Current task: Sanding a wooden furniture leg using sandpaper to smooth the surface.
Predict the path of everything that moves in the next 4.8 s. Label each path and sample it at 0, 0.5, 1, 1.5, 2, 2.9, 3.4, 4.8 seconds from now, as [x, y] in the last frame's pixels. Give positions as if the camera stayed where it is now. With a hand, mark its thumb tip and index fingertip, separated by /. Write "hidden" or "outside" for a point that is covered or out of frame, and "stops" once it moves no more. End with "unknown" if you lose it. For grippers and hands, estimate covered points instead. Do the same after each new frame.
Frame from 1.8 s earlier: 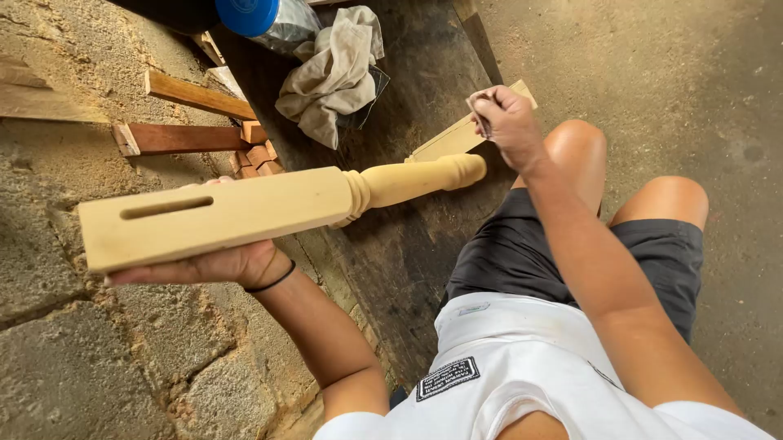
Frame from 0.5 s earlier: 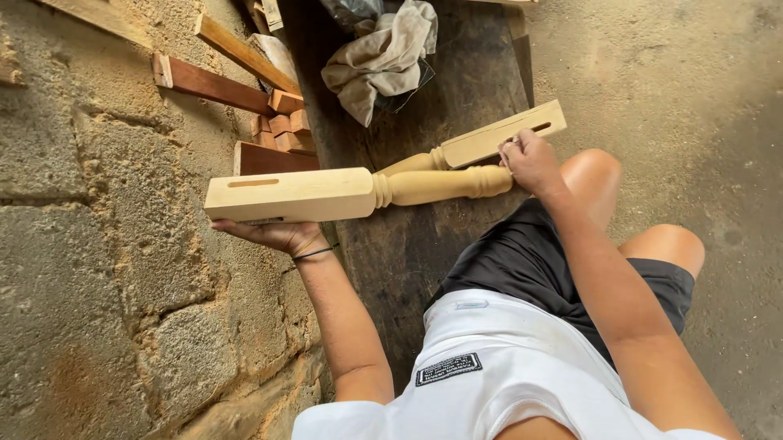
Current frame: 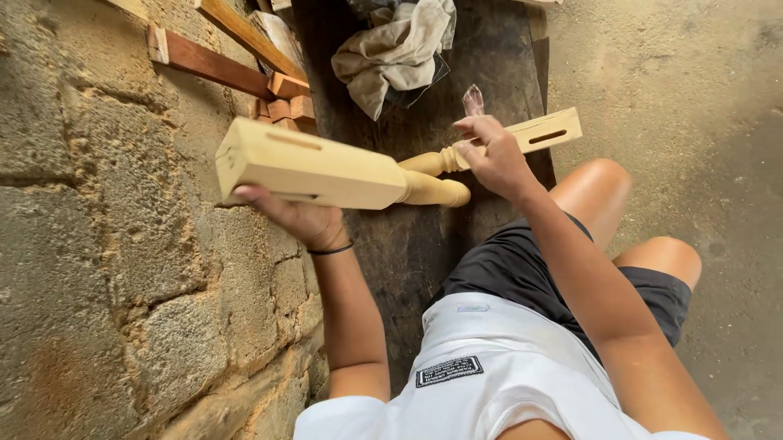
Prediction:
turned wooden furniture leg: [349, 175] [518, 130] [576, 154] [592, 171] [598, 180] [615, 230] [615, 253] [589, 292]
dark sandpaper sheet with yellow backing: [406, 94] [406, 94] [406, 94] [433, 85] [466, 102] [415, 120] [397, 125] [436, 212]
left hand: [252, 177]/[234, 143] [426, 92]/[460, 71] [410, 110]/[404, 95] [401, 66]/[403, 60] [425, 95]/[417, 84] [394, 117]/[404, 115] [386, 141]/[378, 122] [441, 215]/[417, 201]
right hand: [459, 144]/[456, 124] [526, 158]/[574, 76] [594, 176]/[655, 107] [598, 199]/[669, 142] [602, 211]/[681, 150] [778, 312]/[773, 187] outside [742, 372]/[696, 330]

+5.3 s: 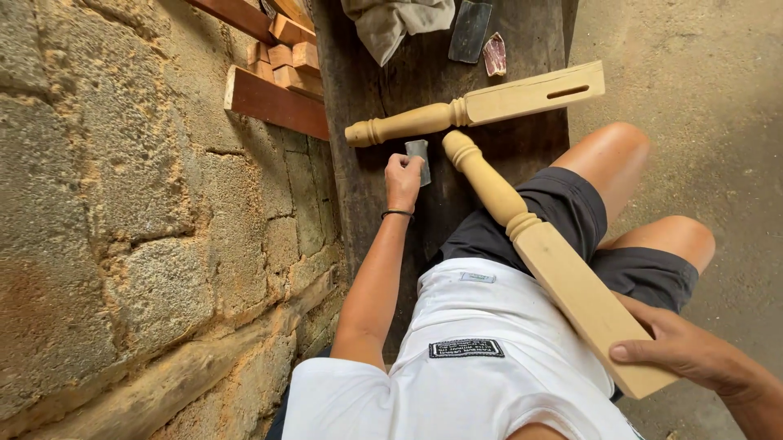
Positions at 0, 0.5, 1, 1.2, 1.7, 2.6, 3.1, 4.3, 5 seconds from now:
turned wooden furniture leg: [544, 251] [544, 236] [528, 228] [527, 212] [517, 205] [480, 105] [410, 26] [507, 17] [483, 8]
dark sandpaper sheet with yellow backing: [417, 161] [415, 102] [376, 61] [374, 34] outside outside outside outside outside
left hand: [419, 160]/[409, 169] [398, 99]/[414, 92] [388, 88]/[403, 59] [409, 37]/[407, 30] [366, 17]/outside outside outside outside outside
right hand: [613, 354]/[582, 305] [617, 355]/[632, 274] [614, 353]/[600, 270] [597, 331]/[606, 255] [609, 322]/[573, 259] [562, 228]/[602, 153] [502, 155]/[537, 82] [453, 57]/outside [459, 76]/[463, 44]

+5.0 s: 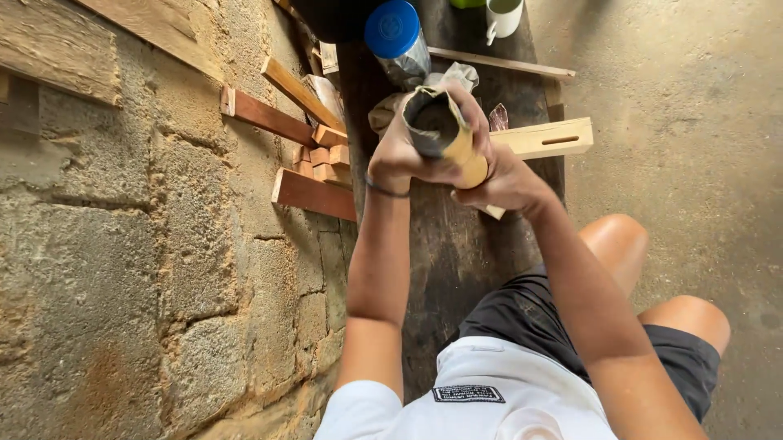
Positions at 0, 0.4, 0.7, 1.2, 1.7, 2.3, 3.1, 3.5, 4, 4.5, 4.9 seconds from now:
turned wooden furniture leg: [466, 165] [469, 161] [476, 146] [479, 100] [485, 85] [480, 108] [466, 105] [488, 124] [471, 135] [464, 145] [485, 180]
dark sandpaper sheet with yellow backing: [432, 125] [448, 110] [447, 97] [478, 104] [483, 106] [478, 130] [439, 147] [456, 152] [468, 187] [479, 170] [473, 179]
left hand: [463, 173]/[469, 128] [497, 141]/[469, 98] [505, 109]/[471, 82] [525, 94]/[472, 73] [524, 94]/[465, 69] [521, 147]/[500, 105] [485, 143]/[438, 115] [456, 159]/[466, 127] [398, 190]/[462, 124] [455, 123]/[467, 112] [463, 111]/[451, 112]
right hand: [459, 197]/[460, 176] [447, 182]/[468, 155] [456, 159]/[486, 99] [466, 175]/[468, 159] [468, 184]/[475, 120] [460, 182]/[487, 106] [455, 153]/[479, 115] [470, 166]/[511, 86] [454, 202]/[453, 168] [473, 190]/[490, 145] [471, 200]/[475, 150]

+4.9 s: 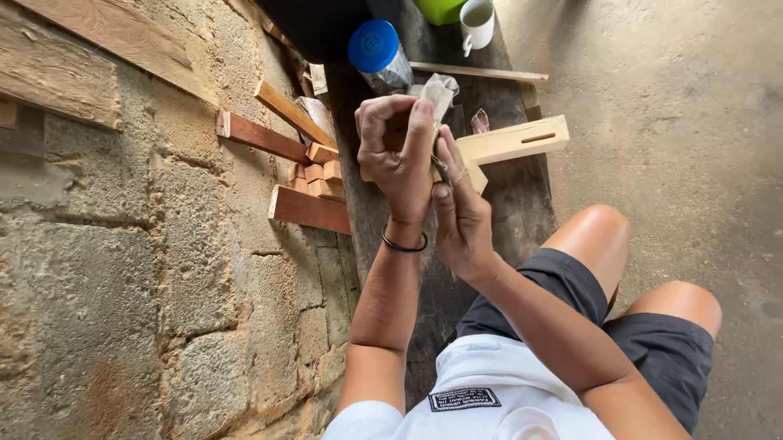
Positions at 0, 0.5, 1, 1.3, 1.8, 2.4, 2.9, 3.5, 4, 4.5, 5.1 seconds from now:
turned wooden furniture leg: [453, 165] [427, 154] [414, 166] [410, 167] [411, 166] [435, 176] [441, 179] [442, 158] [441, 153] [440, 134] [441, 149]
dark sandpaper sheet with yellow backing: [440, 165] [442, 192] [441, 176] [434, 173] [435, 165] [459, 174] [453, 174] [455, 160] [467, 156] [449, 119] [454, 128]
left hand: [426, 104]/[416, 105] [388, 100]/[381, 90] [378, 124]/[361, 123] [376, 135]/[360, 132] [377, 139]/[364, 133] [414, 156]/[398, 145] [428, 155]/[418, 145] [445, 118]/[435, 122] [458, 124]/[448, 121] [423, 111]/[425, 90] [406, 119]/[420, 111]
right hand: [440, 184]/[440, 138] [454, 214]/[444, 183] [442, 183]/[435, 159] [432, 167]/[417, 148] [440, 165]/[423, 151] [457, 166]/[445, 166] [457, 186]/[444, 162] [457, 185]/[467, 144] [474, 157]/[476, 116] [471, 163]/[468, 123] [454, 161]/[443, 125]

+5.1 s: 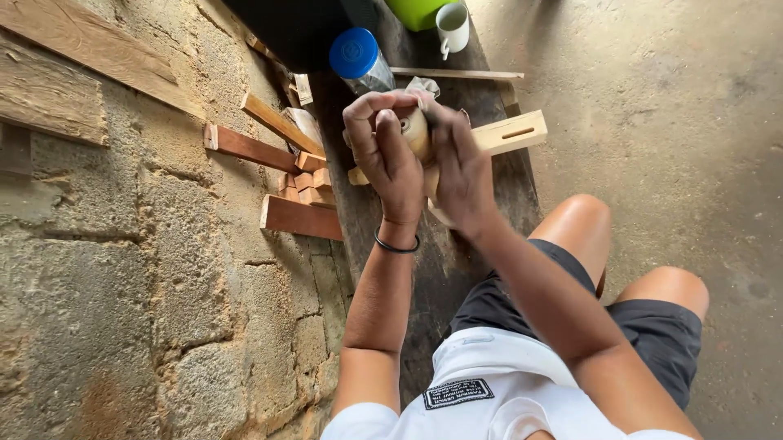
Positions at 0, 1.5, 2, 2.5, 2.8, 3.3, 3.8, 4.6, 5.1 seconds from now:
turned wooden furniture leg: [416, 137] [401, 151] [425, 156] [429, 143] [426, 127] [425, 135] [435, 138] [418, 120] [435, 129]
dark sandpaper sheet with yellow backing: [427, 116] [429, 147] [444, 132] [455, 152] [445, 149] [453, 157] [449, 139] [440, 132] [446, 117]
left hand: [381, 110]/[393, 101] [396, 121]/[371, 104] [427, 131]/[407, 109] [422, 107]/[393, 86] [415, 83]/[406, 73] [400, 79]/[402, 77] [429, 97]/[422, 69] [430, 79]/[414, 78] [430, 75]/[419, 75]
right hand: [429, 147]/[417, 114] [440, 164]/[431, 176] [448, 146]/[435, 154] [460, 166]/[450, 138] [452, 163]/[443, 130] [461, 169]/[452, 143] [456, 152]/[448, 124] [442, 152]/[444, 119] [450, 117]/[430, 105]

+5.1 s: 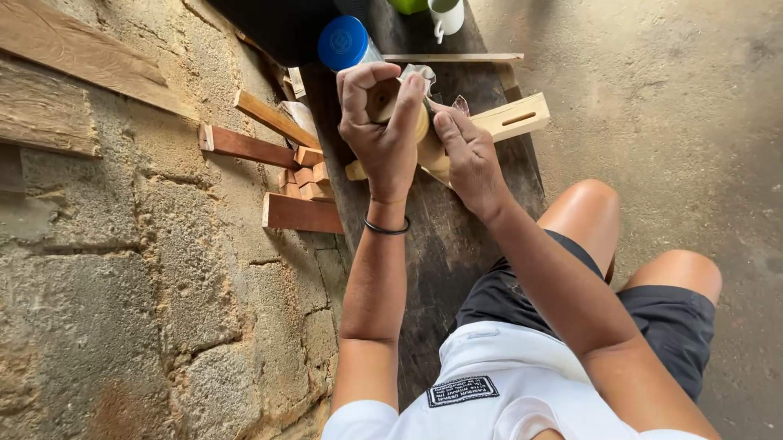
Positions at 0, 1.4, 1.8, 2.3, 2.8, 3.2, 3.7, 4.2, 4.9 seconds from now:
turned wooden furniture leg: [421, 134] [440, 137] [445, 153] [447, 143] [456, 151] [460, 147] [458, 150] [477, 169] [464, 165]
dark sandpaper sheet with yellow backing: [436, 116] [462, 136] [461, 143] [467, 128] [467, 141] [476, 154] [476, 147] [475, 156] [473, 168]
left hand: [412, 76]/[400, 77] [439, 79]/[417, 51] [433, 90]/[400, 68] [468, 99]/[429, 81] [454, 89]/[433, 95] [454, 77]/[424, 82] [437, 80]/[406, 78] [487, 150]/[475, 129] [469, 111]/[443, 100]
right hand: [439, 117]/[418, 104] [468, 146]/[460, 128] [468, 154]/[457, 136] [472, 142]/[464, 112] [477, 161]/[463, 132] [483, 167]/[477, 139] [482, 158]/[477, 132] [476, 137]/[457, 150] [437, 203]/[478, 150]

